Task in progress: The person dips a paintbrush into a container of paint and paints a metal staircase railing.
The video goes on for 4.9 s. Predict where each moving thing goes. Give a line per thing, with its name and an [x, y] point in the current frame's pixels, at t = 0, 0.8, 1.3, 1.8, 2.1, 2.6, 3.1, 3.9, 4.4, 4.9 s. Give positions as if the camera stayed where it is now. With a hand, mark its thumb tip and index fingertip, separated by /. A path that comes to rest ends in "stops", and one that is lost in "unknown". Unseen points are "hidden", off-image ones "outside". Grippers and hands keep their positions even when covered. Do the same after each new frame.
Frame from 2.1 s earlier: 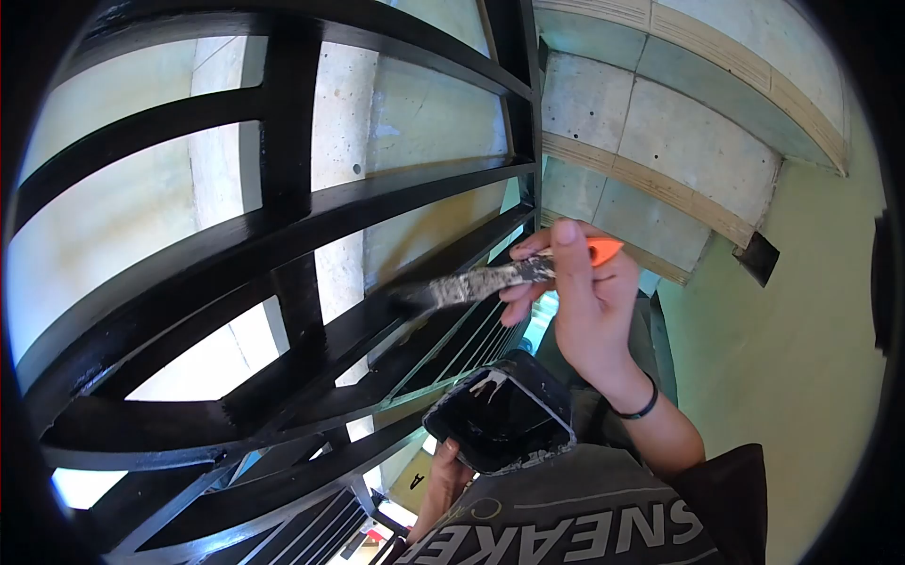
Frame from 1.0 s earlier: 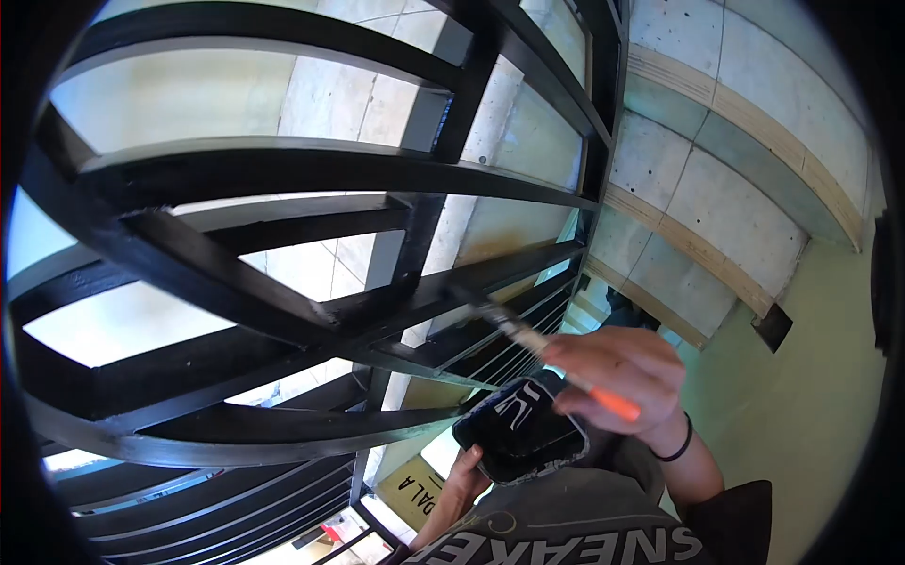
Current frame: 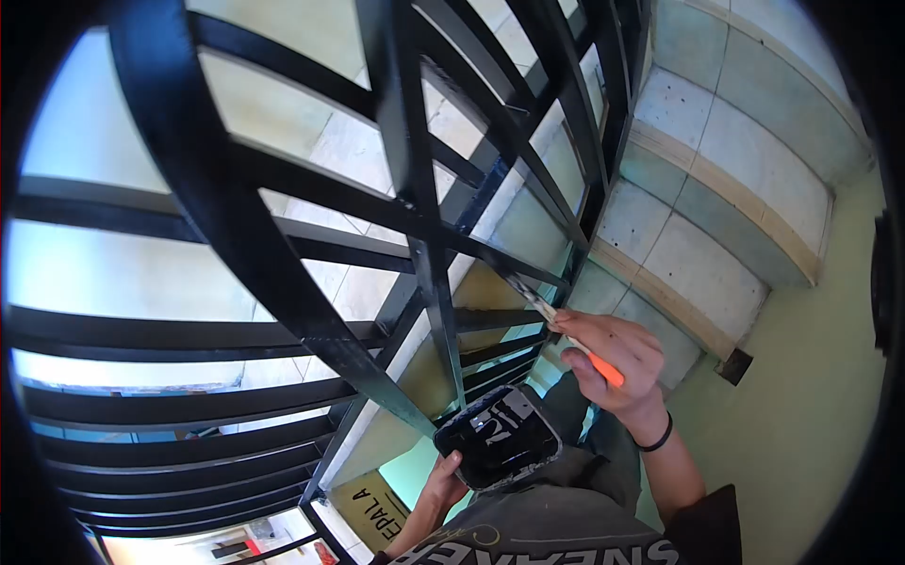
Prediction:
paintbrush with orange-tipped handle: [547, 312] [503, 310] [415, 377] [464, 326] [527, 322] [586, 286] [576, 298] [535, 327] [546, 327] [577, 308]
black rectangular paint container: [498, 438] [496, 448] [496, 448] [491, 450] [495, 449] [499, 423] [487, 417] [474, 452] [470, 455] [476, 447]
left hand: [454, 454]/[476, 426] [454, 467]/[475, 435] [454, 467]/[476, 433] [447, 468]/[469, 435] [450, 465]/[476, 433] [459, 437]/[482, 414] [444, 429]/[467, 406] [433, 470]/[461, 438] [429, 475]/[458, 448] [436, 464]/[464, 436]
right hand: [545, 359]/[561, 318] [503, 371]/[515, 330] [455, 473]/[457, 412] [479, 406]/[483, 357] [534, 378]/[546, 338] [622, 289]/[599, 282] [580, 329]/[590, 302] [531, 362]/[536, 338] [546, 363]/[550, 338] [605, 321]/[591, 306]

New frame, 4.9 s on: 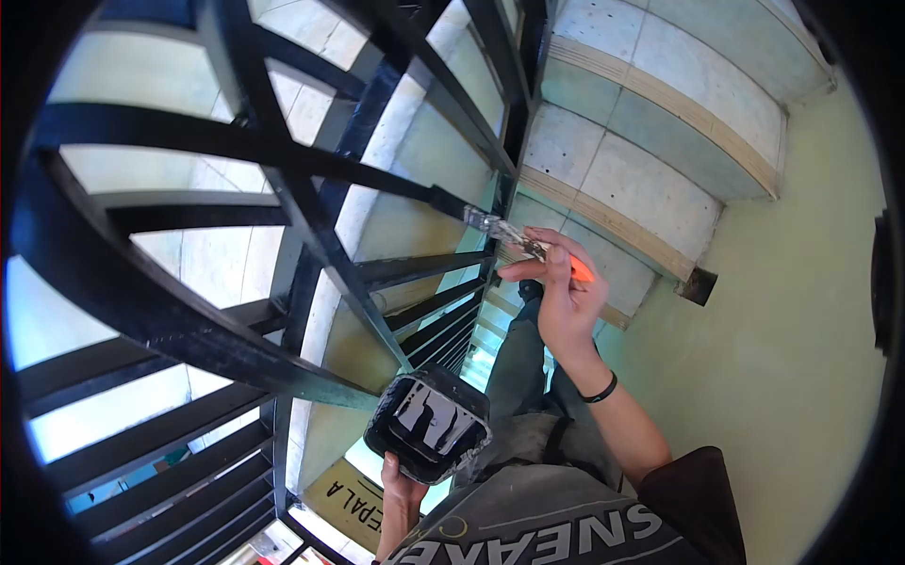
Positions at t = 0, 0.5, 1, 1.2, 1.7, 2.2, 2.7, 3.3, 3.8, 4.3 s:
paintbrush with orange-tipped handle: [512, 236] [531, 219] [579, 233] [694, 294] [681, 463] [502, 435] [680, 357] [633, 266] [631, 220] [641, 220]
black rectangular paint container: [428, 424] [430, 404] [455, 383] [468, 374] [486, 348] [494, 352] [537, 296] [557, 229] [564, 217] [565, 220]
left hand: [387, 455]/[412, 412] [387, 437]/[411, 398] [402, 427]/[430, 381] [421, 416]/[431, 377] [429, 384]/[435, 340] [438, 390]/[454, 352] [471, 339]/[488, 308] [505, 256]/[511, 241] [521, 245]/[518, 231] [525, 247]/[523, 238]
right hand: [553, 248]/[531, 231] [584, 222]/[547, 217] [647, 224]/[592, 225] [807, 293]/[727, 273] unknown

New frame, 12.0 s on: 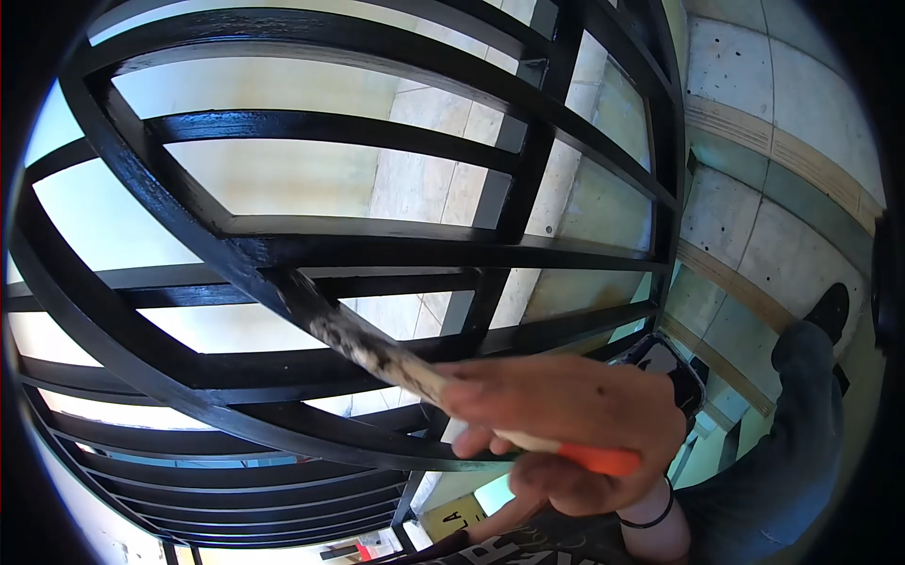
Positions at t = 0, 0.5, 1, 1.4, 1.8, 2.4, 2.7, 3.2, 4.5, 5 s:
paintbrush with orange-tipped handle: [421, 379] [510, 401] [496, 387] [458, 406] [459, 408] [489, 398] [501, 390] [491, 394] [546, 365] [550, 367]
black rectangular paint container: hidden hidden [649, 393] [652, 387] [590, 447] [616, 431] [630, 428] [648, 400] [596, 439] [596, 442]
right hand: [487, 473]/[480, 379] [618, 446]/[552, 389] [566, 434]/[543, 377] [488, 449]/[492, 397] [504, 452]/[497, 385] [531, 425]/[502, 365] [527, 407]/[502, 363] [514, 432]/[514, 390] [550, 405]/[558, 376] [561, 401]/[558, 374]

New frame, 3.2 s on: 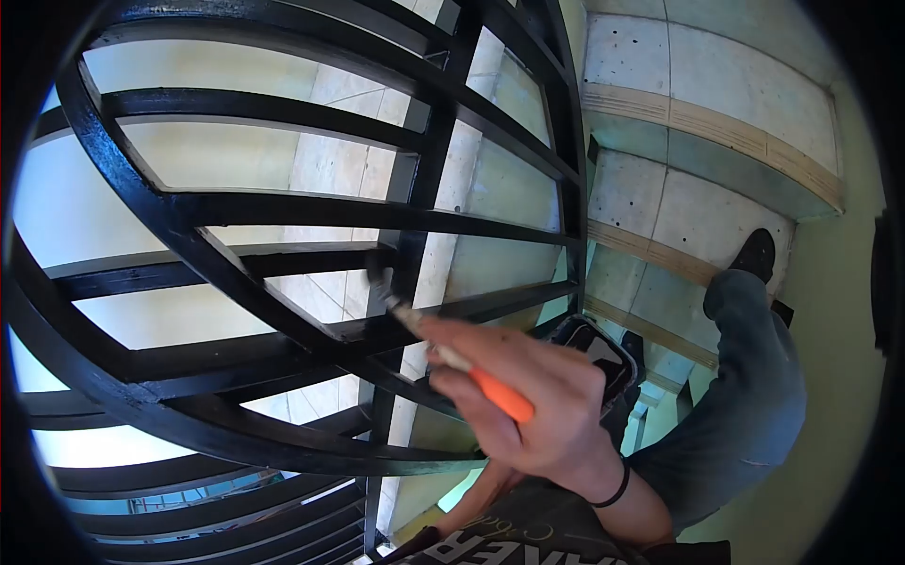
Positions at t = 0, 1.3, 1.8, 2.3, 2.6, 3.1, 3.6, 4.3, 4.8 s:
paintbrush with orange-tipped handle: [424, 332] [474, 319] [478, 320] [517, 288] [501, 288] [469, 292] [465, 317] [501, 280] [479, 316]
black rectangular paint container: [587, 364] [545, 409] [546, 413] [565, 400] [570, 395] [567, 390] [566, 396] [574, 384] [575, 388]
left hand: [529, 416]/[538, 399] [518, 425]/[533, 399] [520, 426]/[533, 402] [524, 428]/[537, 400] [528, 422]/[541, 394] [539, 408]/[550, 383] stops
right hand: [456, 369]/[446, 323] [488, 360]/[488, 324] [497, 353]/[488, 323] [547, 320]/[525, 297] [530, 316]/[508, 292] [513, 313]/[493, 293] [514, 323]/[485, 309] [536, 293]/[513, 279] [513, 347]/[498, 321]

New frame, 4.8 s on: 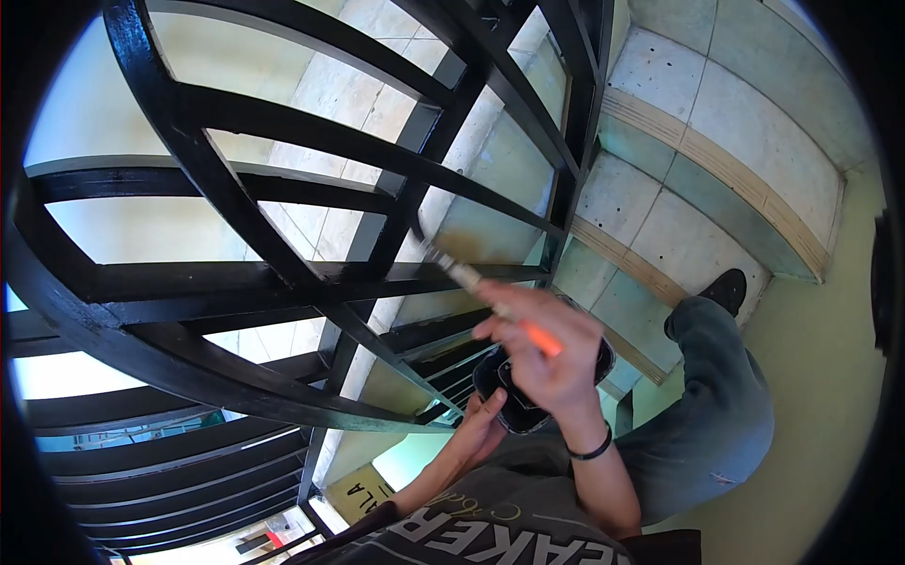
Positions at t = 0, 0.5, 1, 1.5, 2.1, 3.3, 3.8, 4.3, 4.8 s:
paintbrush with orange-tipped handle: [472, 282] [467, 296] [488, 283] [483, 360] [329, 460] [488, 554] outside outside outside
black rectangular paint container: [534, 373] [530, 377] [522, 391] [504, 405] [473, 430] [493, 448] [466, 468] [406, 500] [408, 481]
left hand: [499, 392]/[510, 367] [494, 393]/[507, 373] [485, 402]/[501, 378] [473, 417]/[491, 400] [437, 449]/[456, 426] [441, 459]/[469, 426] [411, 473]/[439, 444] [364, 507]/[392, 474] [366, 498]/[397, 458]
right hand: [499, 321]/[491, 292] [505, 326]/[492, 295] [489, 334]/[485, 300] [524, 399]/[510, 357] [374, 504]/[355, 486] outside/[515, 561] outside outside outside

